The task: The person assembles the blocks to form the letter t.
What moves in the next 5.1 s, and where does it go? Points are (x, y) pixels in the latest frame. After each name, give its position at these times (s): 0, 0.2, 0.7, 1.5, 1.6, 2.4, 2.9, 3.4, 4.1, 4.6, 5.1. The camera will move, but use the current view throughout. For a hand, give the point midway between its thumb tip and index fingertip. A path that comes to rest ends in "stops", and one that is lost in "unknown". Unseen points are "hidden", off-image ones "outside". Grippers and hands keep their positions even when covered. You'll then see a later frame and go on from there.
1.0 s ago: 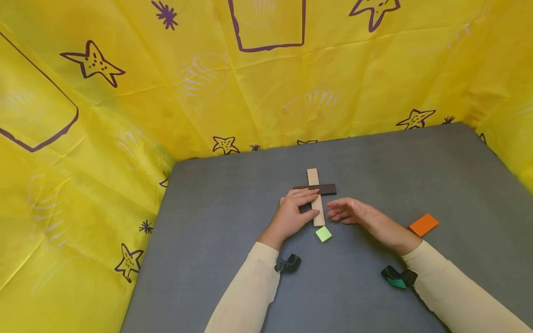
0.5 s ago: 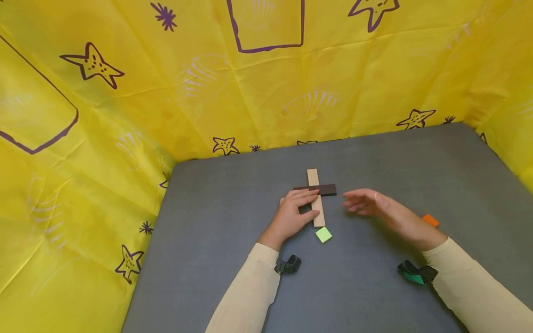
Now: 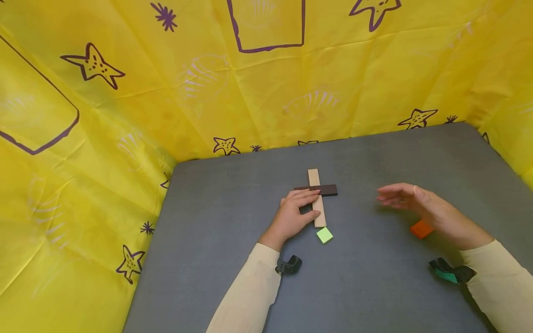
orange rectangular block: (422, 228) (422, 228) (422, 228) (426, 229) (425, 229) (411, 228) (393, 230) (375, 234) (360, 239) (351, 240) (347, 240)
right hand: (396, 191) (410, 190) (430, 200) (423, 229) (420, 230) (408, 229) (389, 232) (369, 237) (354, 242) (345, 244) (342, 245)

